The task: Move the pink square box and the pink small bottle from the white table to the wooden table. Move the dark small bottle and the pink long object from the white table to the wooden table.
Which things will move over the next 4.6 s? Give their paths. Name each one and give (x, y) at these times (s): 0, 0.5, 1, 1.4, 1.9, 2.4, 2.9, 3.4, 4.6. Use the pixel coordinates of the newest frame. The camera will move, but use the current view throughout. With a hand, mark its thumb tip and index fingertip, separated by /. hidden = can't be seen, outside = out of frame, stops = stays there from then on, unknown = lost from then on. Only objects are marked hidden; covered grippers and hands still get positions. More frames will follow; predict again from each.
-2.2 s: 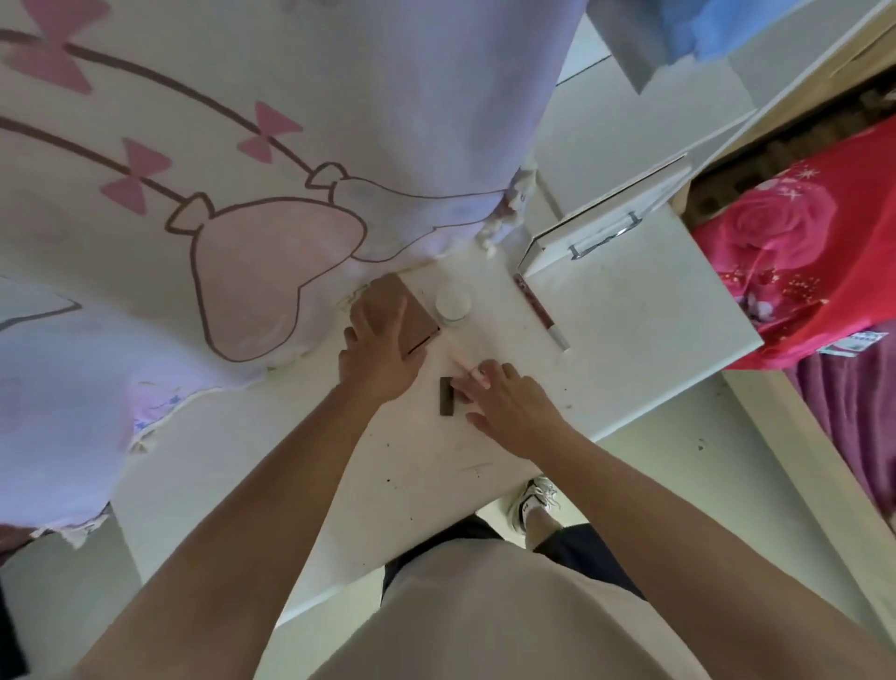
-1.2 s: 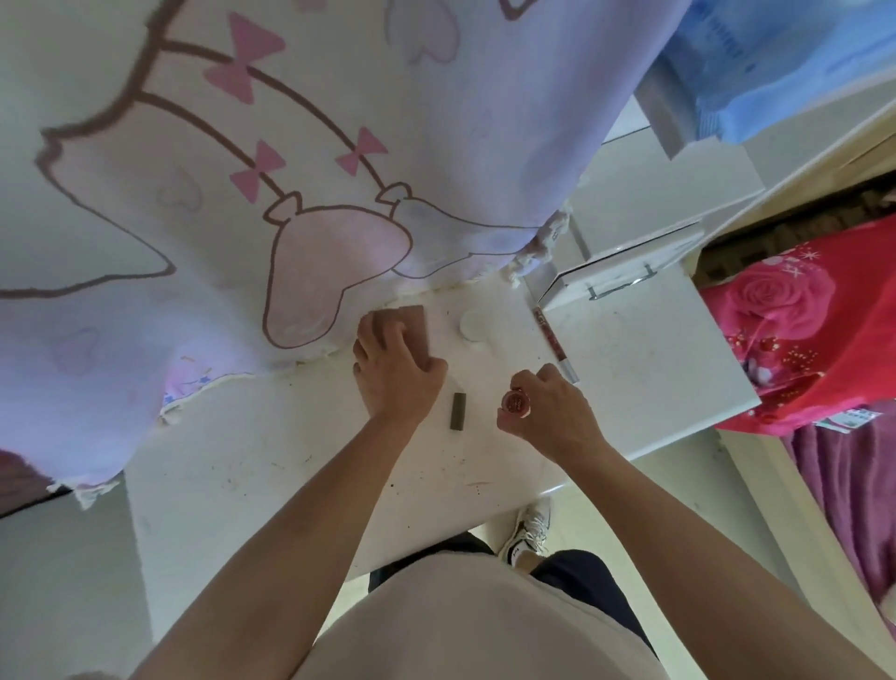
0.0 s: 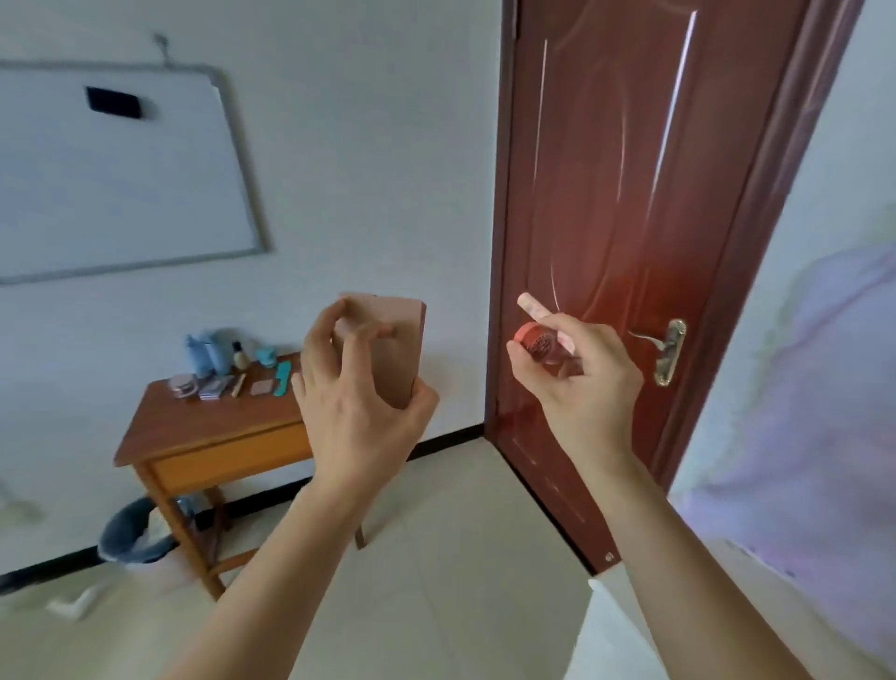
pink rectangular makeup box: (381, 351) (152, 314) (189, 257) (174, 281) (216, 335) (200, 390) (199, 395) stops
small round pink bottle: (540, 346) (242, 286) (257, 241) (227, 267) (256, 306) (243, 351) (245, 365) (231, 349) hidden
short pale pink tube: (542, 315) (248, 269) (259, 236) (229, 265) (259, 308) (253, 336) (248, 362) (231, 343) hidden
left hand: (424, 385)/(387, 325) (205, 334)/(161, 301) (215, 277)/(189, 248) (195, 294)/(172, 276) (228, 343)/(217, 335) (216, 393)/(199, 390) (215, 401)/(200, 393) (182, 338)/(177, 341) (422, 368)/(441, 343)
right hand: (521, 346)/(543, 320) (259, 295)/(273, 283) (259, 254)/(268, 245) (227, 278)/(235, 275) (257, 316)/(267, 316) (238, 360)/(248, 359) (242, 376)/(252, 370) (244, 332)/(253, 326) (454, 411)/(501, 409)

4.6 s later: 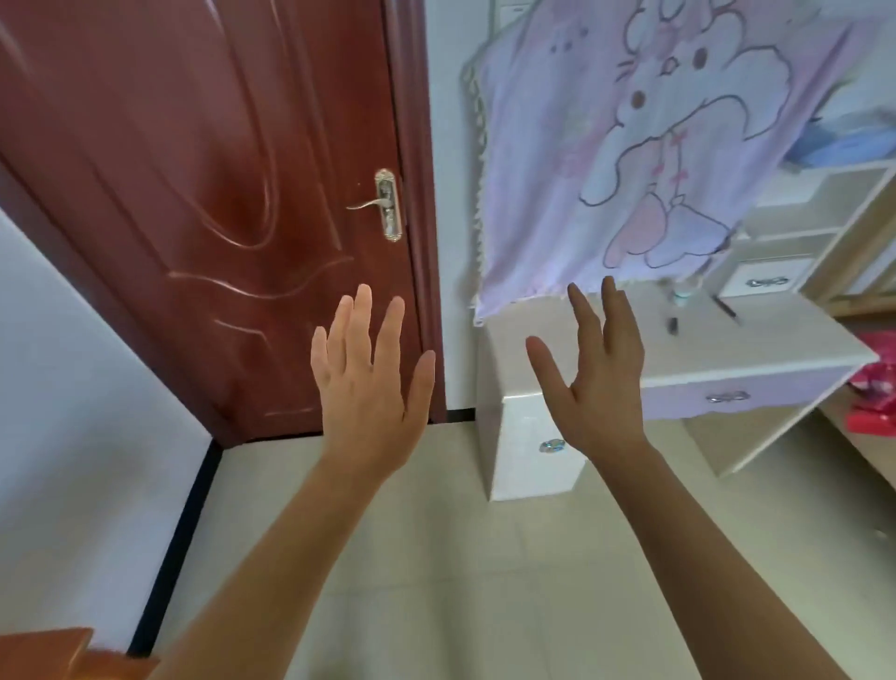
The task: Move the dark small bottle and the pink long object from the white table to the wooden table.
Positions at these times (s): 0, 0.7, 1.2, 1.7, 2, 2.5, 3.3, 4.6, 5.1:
small dark lipstick bottle: (673, 325) (673, 325) (673, 325) (673, 325) (673, 325) (672, 304) (684, 318) outside outside
long pink cosmetic pen: (725, 308) (725, 308) (725, 308) (725, 308) (725, 308) (724, 294) (654, 275) outside outside
left hand: (422, 351)/(394, 307) (702, 266)/(692, 243) (740, 267)/(724, 247) (707, 307)/(683, 297) (688, 315)/(669, 310) (677, 299)/(672, 301) (665, 322)/(653, 315) outside outside
right hand: (536, 338)/(573, 290) (778, 300)/(808, 283) (807, 296)/(824, 283) (762, 308)/(759, 296) (735, 309)/(730, 291) (733, 299)/(724, 299) (655, 296)/(646, 291) outside outside

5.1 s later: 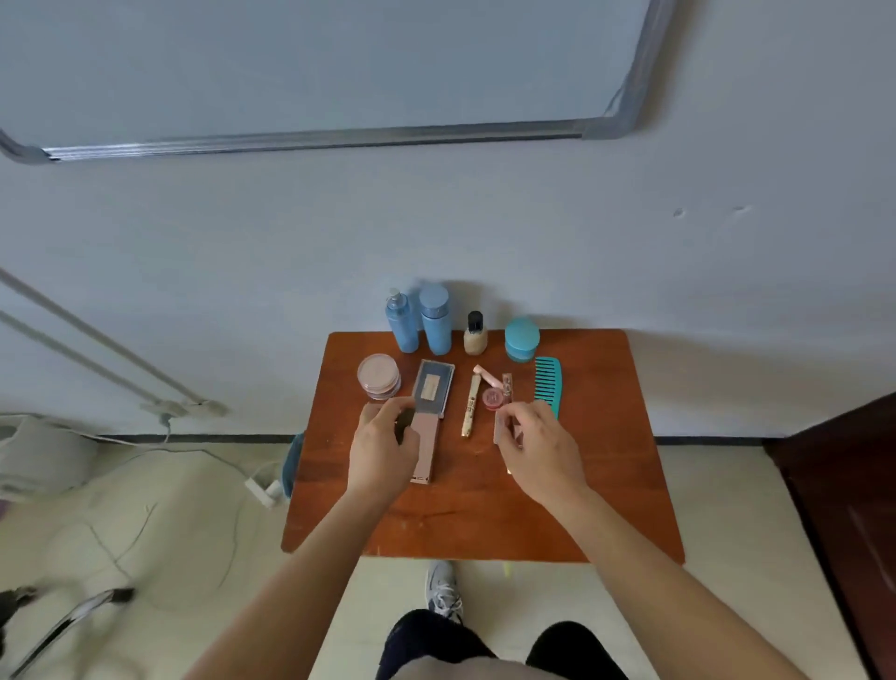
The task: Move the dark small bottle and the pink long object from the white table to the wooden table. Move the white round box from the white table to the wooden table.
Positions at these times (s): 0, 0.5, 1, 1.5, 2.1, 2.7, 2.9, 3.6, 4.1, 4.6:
small dark lipstick bottle: (402, 423) (382, 430) (392, 408) stops
long pink cosmetic pen: (508, 404) (473, 435) stops
left hand: (410, 424)/(413, 396) (382, 426)/(387, 411) (399, 407)/(392, 394) (651, 481)/(657, 446) unknown
right hand: (502, 423)/(501, 412) (463, 440)/(468, 426) (472, 443)/(473, 429) (834, 669)/(882, 640) unknown

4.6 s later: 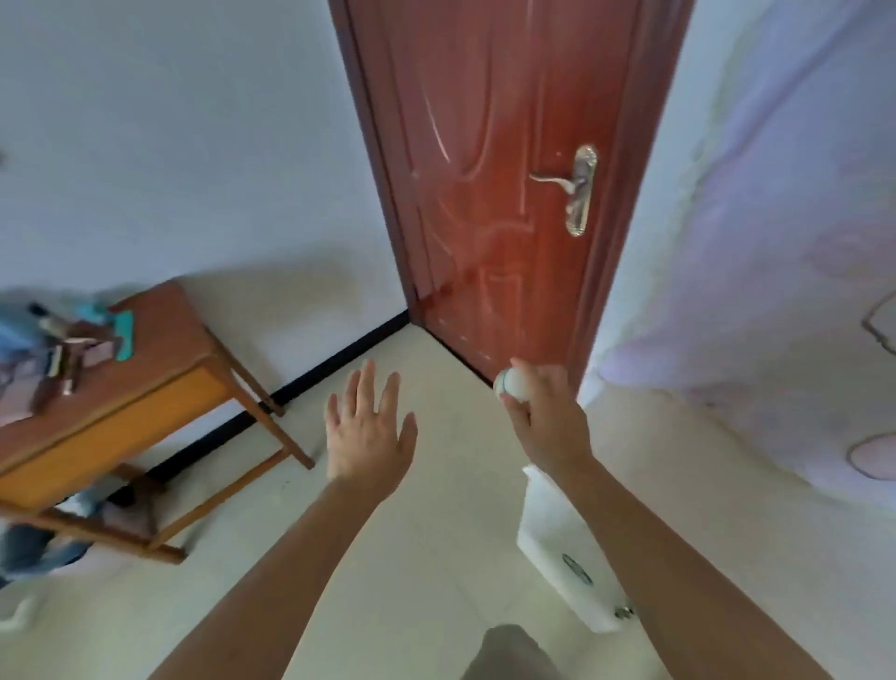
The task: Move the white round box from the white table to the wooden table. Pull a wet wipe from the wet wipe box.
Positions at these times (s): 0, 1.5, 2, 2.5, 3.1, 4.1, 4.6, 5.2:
white round jar: (514, 384) outside (1, 379) outside hidden hidden hidden hidden
left hand: (412, 408)/(391, 369) outside outside (7, 320)/(19, 307) (83, 335)/(117, 283) outside/(836, 645) outside outside
right hand: (505, 396)/(513, 366) (3, 368)/(6, 344) (16, 395)/(30, 375) (66, 323)/(96, 308) (80, 439)/(100, 432) outside unknown

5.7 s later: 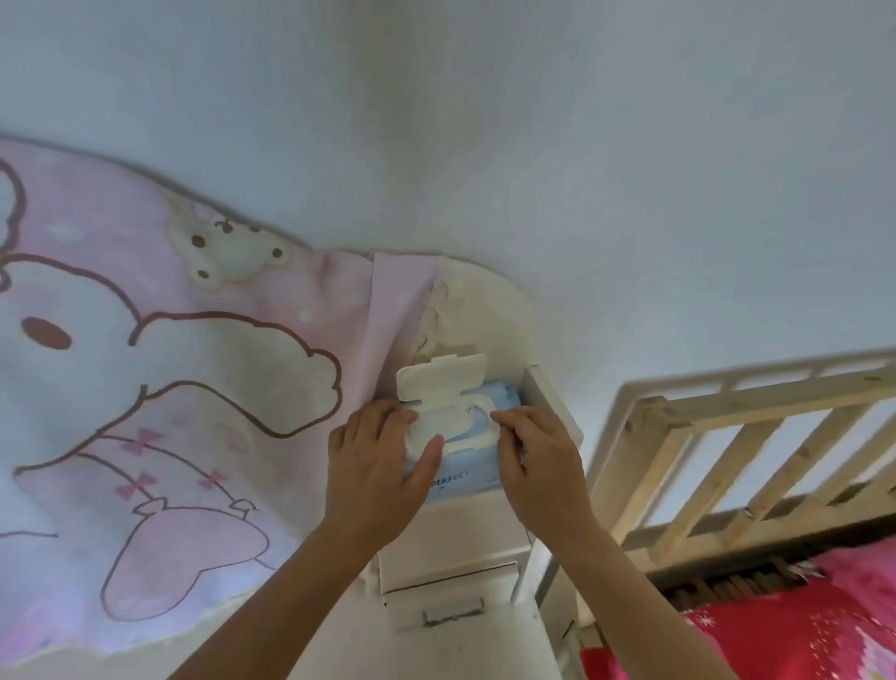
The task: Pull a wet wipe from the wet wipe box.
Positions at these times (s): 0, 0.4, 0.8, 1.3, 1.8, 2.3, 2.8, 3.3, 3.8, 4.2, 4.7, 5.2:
blue wet wipe pack: (459, 442) (477, 436) (455, 444) (446, 448) (449, 450) stops
left hand: (434, 441)/(411, 420) (486, 413)/(450, 411) (409, 420)/(404, 431) (371, 423)/(370, 440) (377, 426)/(377, 439) stops
right hand: (508, 425)/(496, 415) (512, 440)/(500, 422) (508, 438)/(493, 425) (495, 430)/(488, 427) (437, 416)/(441, 411) (473, 425)/(468, 426) (485, 420)/(468, 425) (437, 423)/(439, 426) (446, 426)/(447, 432) (448, 427)/(439, 433) (451, 430)/(441, 434) (446, 424)/(458, 434)

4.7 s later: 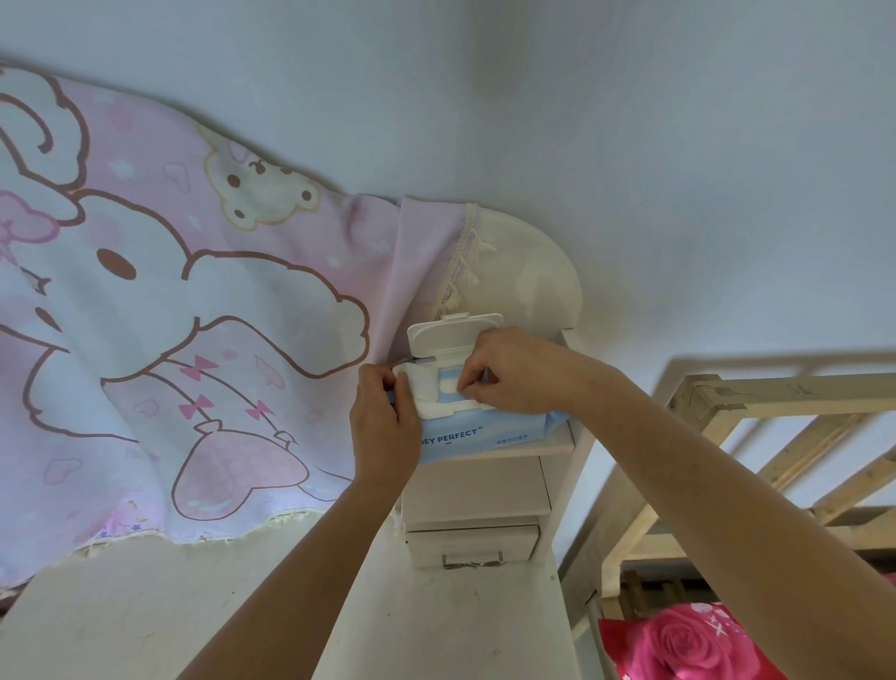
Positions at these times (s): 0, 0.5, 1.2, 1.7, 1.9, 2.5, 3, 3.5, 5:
right hand: (469, 384)/(460, 388) (466, 378)/(478, 390) (463, 377)/(470, 382) (479, 370)/(472, 378) (485, 372)/(478, 376) (463, 378)/(463, 380) (461, 368)/(464, 374) (474, 374)/(470, 378) (456, 367)/(462, 370)

